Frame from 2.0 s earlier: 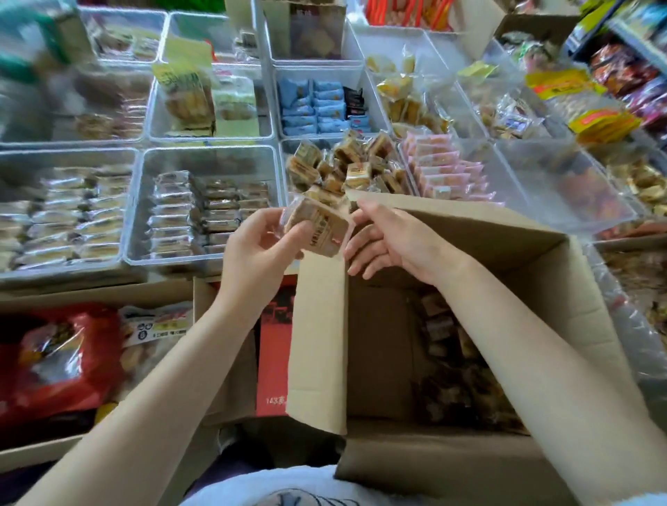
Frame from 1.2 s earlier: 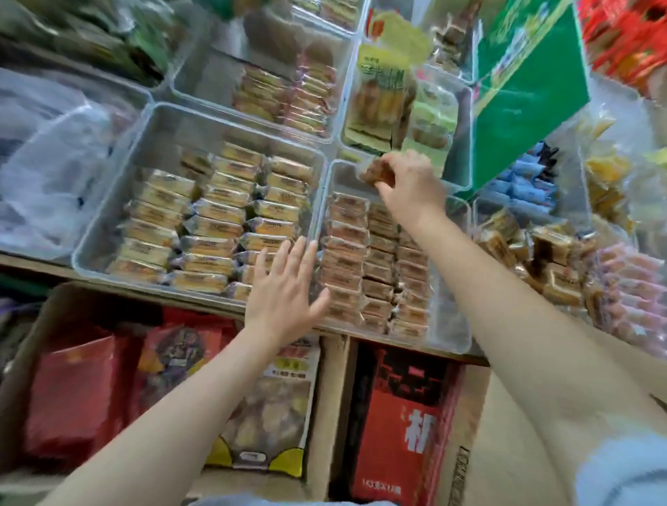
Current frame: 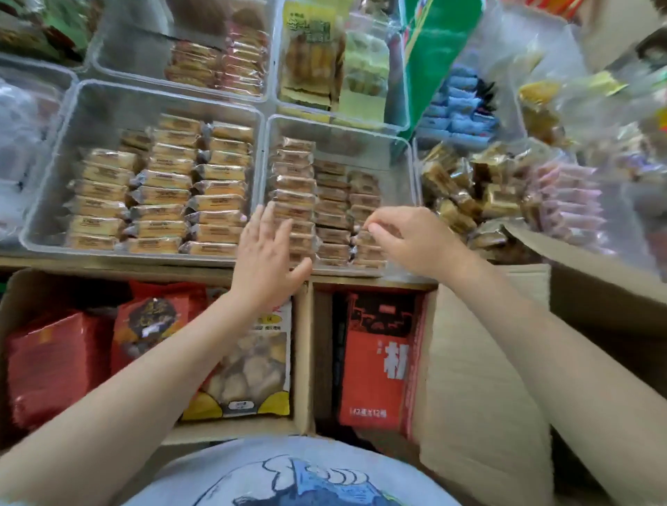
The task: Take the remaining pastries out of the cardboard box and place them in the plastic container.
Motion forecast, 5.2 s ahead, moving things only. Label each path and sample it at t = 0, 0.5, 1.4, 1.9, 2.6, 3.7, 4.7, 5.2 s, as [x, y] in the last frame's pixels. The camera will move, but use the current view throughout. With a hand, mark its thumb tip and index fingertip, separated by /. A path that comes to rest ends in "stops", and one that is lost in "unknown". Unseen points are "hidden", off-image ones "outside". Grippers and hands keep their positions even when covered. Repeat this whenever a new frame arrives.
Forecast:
open cardboard box: [573, 376] [573, 376] [490, 349] [511, 347] stops
yellow wrapped pastry: hidden hidden [598, 429] outside [140, 290] [109, 138] [119, 146] [119, 146]
left hand: [309, 256]/[287, 217] outside outside outside [119, 306]/[117, 266] [99, 246]/[52, 166] [100, 245]/[40, 163] [428, 415]/[429, 391]
right hand: [372, 225]/[364, 227] [655, 351]/[637, 356] [616, 446]/[601, 432] outside/[653, 381] [143, 300]/[135, 273] [108, 139]/[113, 122] [114, 200]/[110, 185] [472, 320]/[466, 314]

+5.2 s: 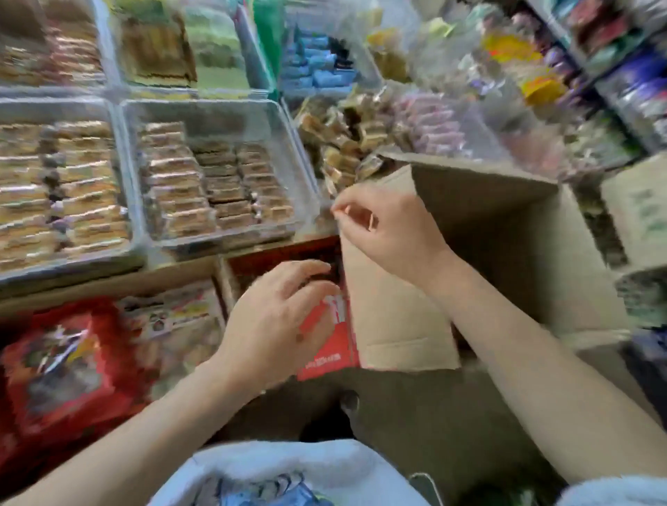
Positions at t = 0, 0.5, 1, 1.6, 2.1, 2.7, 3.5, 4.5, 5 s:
open cardboard box: [490, 266] [462, 263] [413, 263] [445, 254] [445, 254] [445, 254] [445, 254] [416, 256] [423, 266]
yellow wrapped pastry: hidden [516, 319] [495, 304] [394, 235] outside outside outside stops
left hand: [330, 302]/[332, 288] [546, 339]/[518, 312] [536, 350]/[504, 314] [417, 240]/[389, 222] outside outside outside [549, 345]/[525, 325] [568, 340]/[525, 315]
right hand: [342, 212]/[338, 210] [511, 312]/[503, 301] [496, 304]/[491, 292] [393, 201]/[373, 229] outside outside outside [515, 324]/[518, 315] [506, 340]/[510, 336]

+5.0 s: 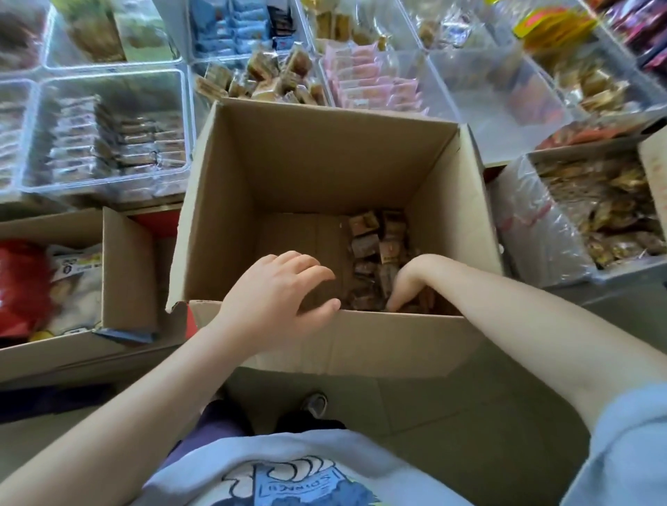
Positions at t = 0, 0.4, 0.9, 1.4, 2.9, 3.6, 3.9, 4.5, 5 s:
open cardboard box: [333, 235] [348, 221] [348, 221] [348, 221] [348, 221] [348, 221] [352, 252] [353, 245] [337, 226]
yellow wrapped pastry: hidden [297, 226] outside outside outside stops
brown wrapped pastry: hidden hidden hidden hidden hidden hidden hidden [319, 219] [206, 136]
left hand: [341, 294]/[334, 269] [267, 211]/[248, 177] outside outside outside [255, 195]/[239, 148] [255, 185]/[240, 143] [259, 185]/[247, 150] [136, 96]/[134, 68]
right hand: [385, 316]/[403, 315] [301, 210]/[277, 232] outside outside outside [334, 186]/[331, 191] [356, 225]/[355, 212] [313, 198]/[306, 212] [176, 82]/[148, 107]

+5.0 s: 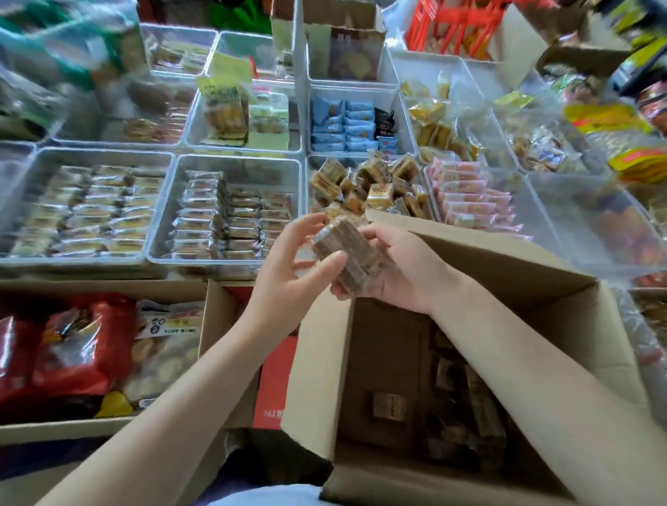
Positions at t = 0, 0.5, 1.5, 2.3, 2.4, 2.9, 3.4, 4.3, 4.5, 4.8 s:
brown wrapped pastry: [346, 254] [212, 239] [233, 255] stops
brown wrapped pastry: hidden hidden hidden hidden [480, 378] [463, 332] [293, 258] [232, 248] stops
left hand: [345, 256]/[331, 216] [161, 220]/[173, 214] [191, 273]/[192, 249] [461, 410]/[457, 396] [455, 401]/[449, 387] [468, 388]/[453, 318] [289, 285]/[285, 218] [196, 267]/[198, 258] [193, 265]/[196, 252] [255, 290]/[254, 256]
right hand: [360, 228]/[328, 245] [217, 198]/[216, 209] [218, 240]/[226, 239] [492, 422]/[472, 381] [491, 419]/[467, 383] [481, 331]/[437, 341] [287, 244]/[276, 248] [229, 243]/[229, 243] [223, 238]/[228, 236] [268, 220]/[264, 227]

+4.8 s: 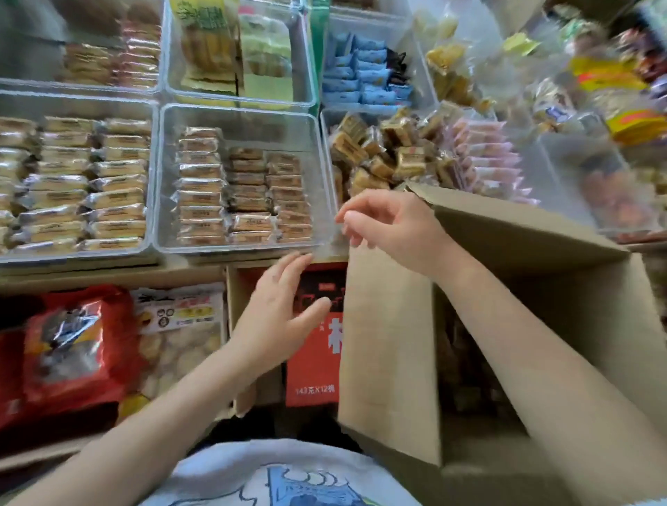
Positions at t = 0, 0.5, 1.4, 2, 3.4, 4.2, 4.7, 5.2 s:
open cardboard box: [505, 334] [512, 344] [499, 330] [499, 330] [499, 330] [489, 342] [505, 327] [505, 327]
brown wrapped pastry: hidden hidden [465, 276] [271, 198] [251, 206] stops
brown wrapped pastry: hidden hidden hidden hidden hidden hidden [402, 228] [281, 176]
left hand: [331, 295]/[312, 249] [452, 353]/[430, 291] [476, 306]/[463, 259] [250, 224]/[251, 207] [492, 347]/[489, 321] [493, 330]/[481, 310] [408, 238]/[403, 237] [225, 220]/[216, 199]
right hand: [348, 215]/[340, 222] [430, 350]/[418, 335] [491, 268]/[440, 260] [283, 210]/[280, 190] [523, 269]/[510, 277] [468, 330]/[461, 311] [461, 226]/[434, 231] [283, 187]/[284, 169]

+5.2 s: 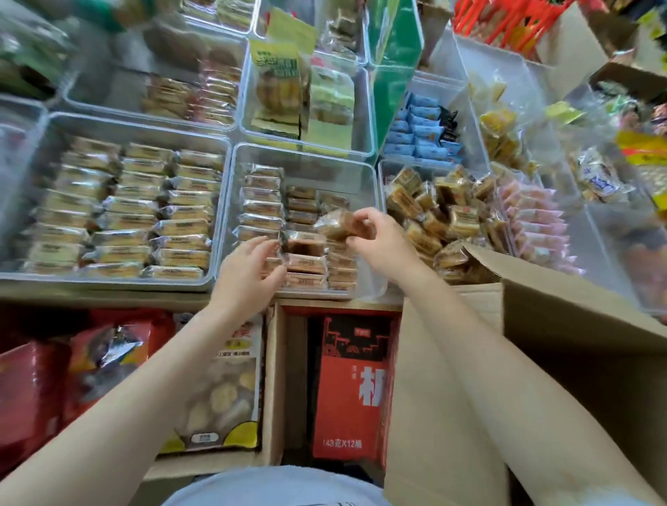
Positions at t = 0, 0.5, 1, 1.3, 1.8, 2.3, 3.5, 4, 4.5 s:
open cardboard box: [547, 396] [547, 396] [547, 396] [547, 396] [522, 424] [530, 423] [533, 383] stops
brown wrapped pastry: [340, 223] [303, 229] [299, 232] stops
brown wrapped pastry: hidden hidden hidden hidden hidden [540, 390] [331, 218] [299, 219] [302, 220]
left hand: [284, 263]/[276, 240] [273, 277]/[269, 260] [271, 270]/[268, 249] [368, 307]/[370, 292] [549, 402]/[542, 362] [559, 396]/[539, 365] [285, 281]/[274, 256] [284, 288]/[271, 267] [286, 287]/[273, 255]
right hand: [346, 238]/[348, 220] [306, 229]/[304, 221] [304, 241]/[302, 218] [453, 318]/[434, 317] [544, 370]/[536, 364] [530, 375]/[512, 370] [336, 226]/[341, 209] [303, 217]/[306, 216] [320, 221]/[317, 203]

